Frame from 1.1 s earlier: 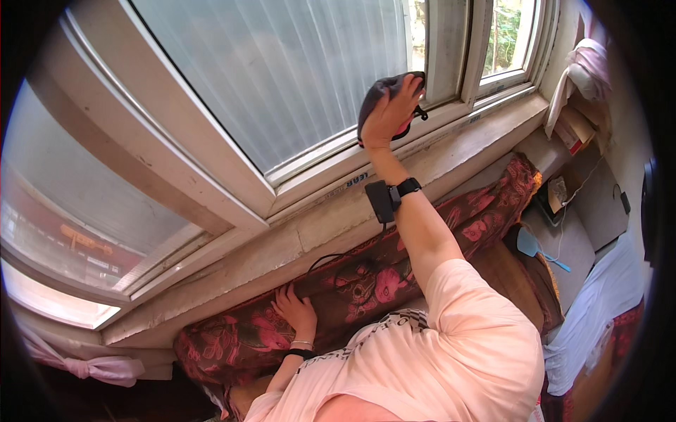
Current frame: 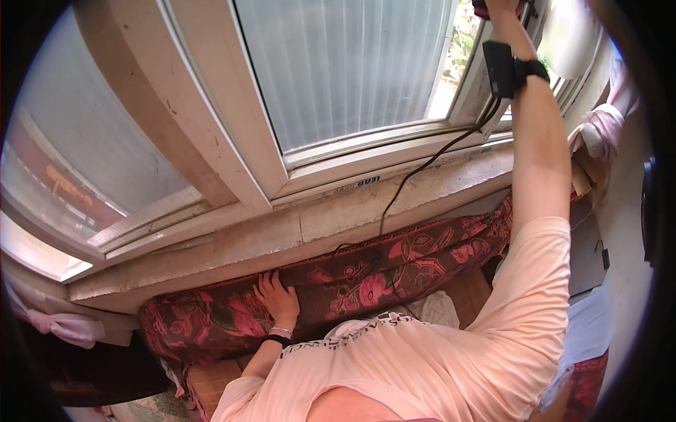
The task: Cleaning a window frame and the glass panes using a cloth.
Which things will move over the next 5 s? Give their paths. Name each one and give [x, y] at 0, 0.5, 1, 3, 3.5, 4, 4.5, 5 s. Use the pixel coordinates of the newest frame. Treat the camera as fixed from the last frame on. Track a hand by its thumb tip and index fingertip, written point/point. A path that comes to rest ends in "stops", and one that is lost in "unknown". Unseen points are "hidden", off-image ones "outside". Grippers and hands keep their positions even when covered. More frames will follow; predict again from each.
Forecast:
dark gray and pink cloth: [494, 7] hidden hidden outside outside hidden hidden hidden

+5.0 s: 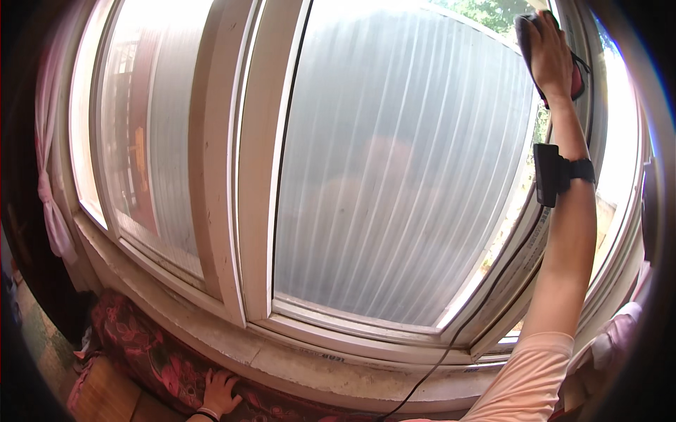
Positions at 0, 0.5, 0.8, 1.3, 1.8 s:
dark gray and pink cloth: [549, 59] [581, 133] [576, 172] [538, 266] [486, 326]
right hand: [534, 33]/[530, 14] [575, 111]/[575, 88] [569, 157]/[569, 140] [539, 253]/[554, 232] [490, 317]/[514, 305]

